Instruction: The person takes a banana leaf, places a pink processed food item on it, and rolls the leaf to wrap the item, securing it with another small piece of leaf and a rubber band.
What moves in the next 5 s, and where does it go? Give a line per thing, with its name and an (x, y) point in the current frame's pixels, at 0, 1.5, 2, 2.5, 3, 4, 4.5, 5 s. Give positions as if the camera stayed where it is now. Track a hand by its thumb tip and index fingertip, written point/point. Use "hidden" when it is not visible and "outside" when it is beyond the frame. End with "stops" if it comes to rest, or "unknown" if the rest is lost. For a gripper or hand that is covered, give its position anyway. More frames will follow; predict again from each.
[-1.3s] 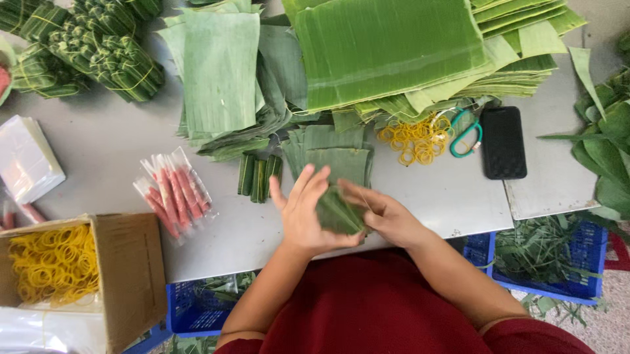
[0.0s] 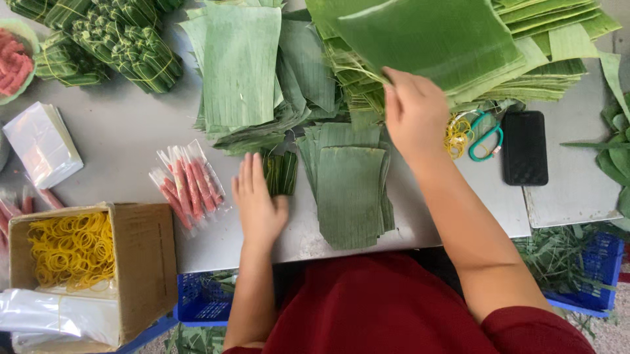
large glossy banana leaf: (433, 41) (406, 100) (467, 25) (470, 34) stops
torn banana leaf strip: hidden (191, 174) (83, 284) (235, 202) (319, 162) (354, 226) (349, 186) (349, 183)
left hand: (280, 195)/(258, 155) (220, 189)/(227, 188) (93, 266)/(76, 248) (261, 189)/(274, 178) (325, 188)/(331, 173) (354, 231)/(346, 225) (275, 192)/(265, 189) (212, 167)/(200, 167)
right hand: (381, 93)/(378, 75) (469, 130)/(473, 96) (418, 87)/(437, 41) (343, 222)/(335, 228) (466, 176)/(435, 149) (362, 215)/(360, 207) (353, 216)/(337, 201) (350, 219)/(336, 200)

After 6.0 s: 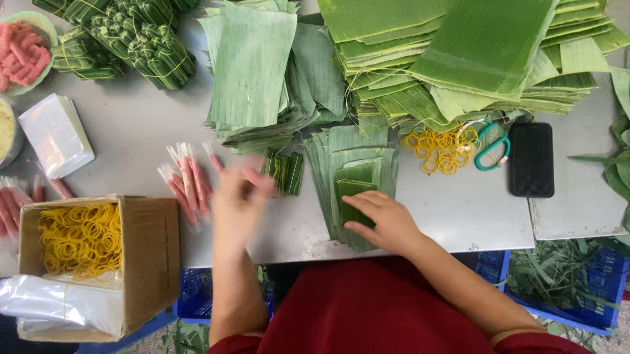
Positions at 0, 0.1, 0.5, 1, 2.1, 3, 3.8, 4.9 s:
torn banana leaf strip: (356, 189) (356, 188) (362, 192) (359, 190) (356, 185) (361, 206) hidden hidden
pale banana leaf wrapper: (359, 154) (359, 154) (359, 154) (359, 154) (359, 154) (359, 154) (367, 178) (367, 186)
pink sausage in plastic: (256, 179) (321, 207) (360, 209) (360, 207) hidden hidden hidden hidden
left hand: (266, 182)/(258, 174) (313, 207)/(312, 200) (334, 202)/(345, 204) (358, 224)/(355, 208) (360, 233)/(359, 219) (360, 242)/(365, 232) (365, 208)/(363, 194) (357, 189)/(353, 177)
right hand: (348, 225)/(346, 198) (354, 222)/(349, 195) (384, 211)/(382, 221) (372, 230)/(370, 211) (372, 198)/(365, 180) (387, 252)/(365, 209) (372, 219)/(371, 201) (366, 191)/(365, 177)

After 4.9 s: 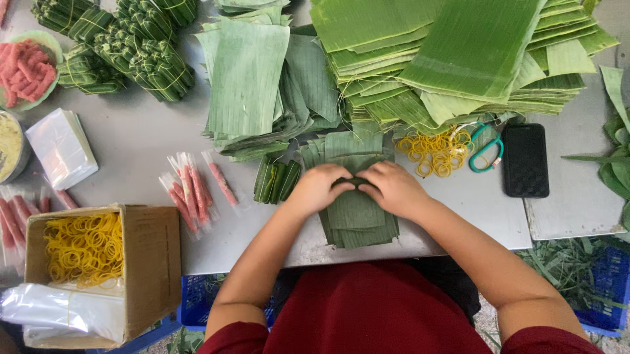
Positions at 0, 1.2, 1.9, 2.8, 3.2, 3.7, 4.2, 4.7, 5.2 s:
pale banana leaf wrapper: (355, 182) (343, 183) (365, 211) (364, 218) (384, 224) (381, 221) (376, 219) (357, 195) (354, 203)
left hand: (352, 188)/(348, 176) (353, 192)/(353, 182) (364, 241)/(361, 188) (368, 240)/(376, 204) (379, 249)/(380, 196) (385, 249)/(369, 194) (383, 252)/(370, 194) (364, 233)/(362, 176) (359, 229)/(367, 183)
right hand: (362, 190)/(360, 177) (353, 204)/(353, 174) (369, 233)/(362, 197) (372, 225)/(374, 206) (388, 200)/(381, 200) (407, 146)/(412, 135) (412, 141)/(416, 138) (379, 197)/(379, 189) (387, 198)/(387, 202)

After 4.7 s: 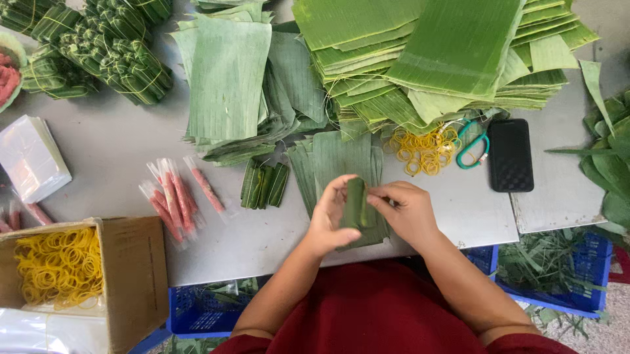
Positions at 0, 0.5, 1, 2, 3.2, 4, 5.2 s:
large glossy banana leaf: (457, 44) (457, 44) (457, 44) (457, 44) (469, 31) (404, 157) (285, 175)
pale banana leaf wrapper: (354, 204) (354, 208) (351, 207) (355, 208) (276, 186) hidden hidden
light green banana leaf piece: hidden hidden hidden hidden (421, 78) (454, 53) (454, 53)
yellow rubber band: (364, 205) (361, 207) (347, 207) (352, 207) hidden hidden hidden
left hand: (358, 238)/(354, 180) (354, 234)/(360, 186) (347, 236)/(352, 183) (368, 239)/(349, 183) (291, 201)/(283, 181) (283, 192)/(294, 190) (286, 167)/(306, 168)
right hand: (371, 199)/(371, 191) (379, 200)/(379, 205) (360, 243)/(358, 243) (363, 233)/(353, 210) (438, 84)/(439, 78) (422, 168)/(418, 158) (388, 236)/(394, 248)

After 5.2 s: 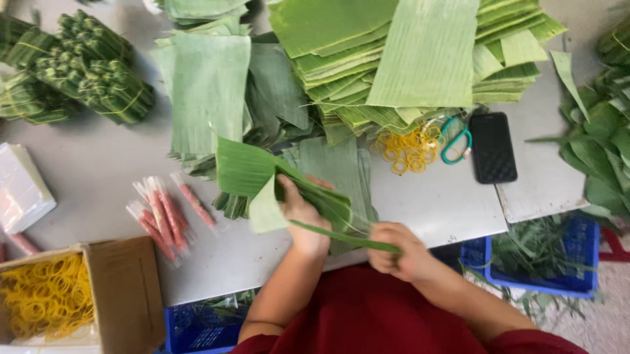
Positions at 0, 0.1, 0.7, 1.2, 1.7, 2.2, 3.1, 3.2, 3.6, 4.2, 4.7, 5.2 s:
large glossy banana leaf: (276, 184) (255, 173) (339, 191) (288, 168) hidden hidden hidden hidden hidden hidden hidden hidden
light green banana leaf piece: (425, 53) (425, 53) (425, 53) (341, 159) (262, 174) (299, 163) (276, 165) (311, 171) (374, 238) (373, 235) (499, 117) (350, 170)
thin leaf edge scrap: (345, 237) (422, 254) hidden hidden hidden hidden hidden hidden hidden hidden hidden hidden
left hand: (277, 176)/(297, 175) (262, 170)/(281, 164) (344, 198)/(360, 180) (319, 175)/(338, 169) (286, 181)/(297, 178) (317, 184)/(325, 185) (288, 182)/(301, 154) (332, 206)/(340, 183) (346, 194)/(366, 194) (371, 229)/(364, 226) (365, 237)/(367, 236) (200, 205)/(180, 199)
right hand: (383, 236)/(390, 247) (433, 245)/(440, 259) (418, 132)/(422, 123) (351, 232)/(343, 217) (437, 153)/(434, 152) (364, 211)/(368, 225) (457, 257)/(462, 249) (440, 250)/(439, 231) (375, 253)/(361, 232) (373, 220)/(386, 216) (520, 139)/(521, 130) (344, 218)/(325, 205)

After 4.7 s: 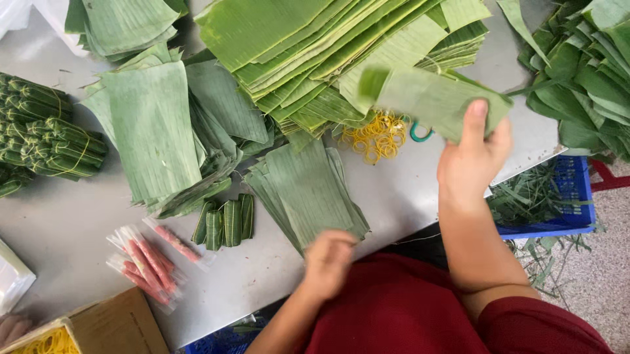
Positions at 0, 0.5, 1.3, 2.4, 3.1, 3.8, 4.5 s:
pink sausage stick: hidden hidden (196, 244) (196, 236) (196, 236) (199, 217) (320, 193)
clear plastic wrapper: hidden hidden (187, 225) (333, 183) (305, 201) (304, 200) (327, 185)
light green banana leaf piece: (433, 98) (305, 182) (297, 185) (300, 205) stops
left hand: (342, 242)/(344, 239) (170, 248)/(148, 247) (173, 236)/(172, 244) (161, 236)/(135, 239) (164, 239)/(152, 237) (200, 214)/(190, 216) (317, 206)/(317, 188)
right hand: (465, 112)/(465, 101) (319, 225)/(298, 217) (305, 235)/(297, 213) (348, 168)/(350, 163) (318, 229)/(306, 199) (317, 223)/(307, 213) (329, 228)/(324, 217)

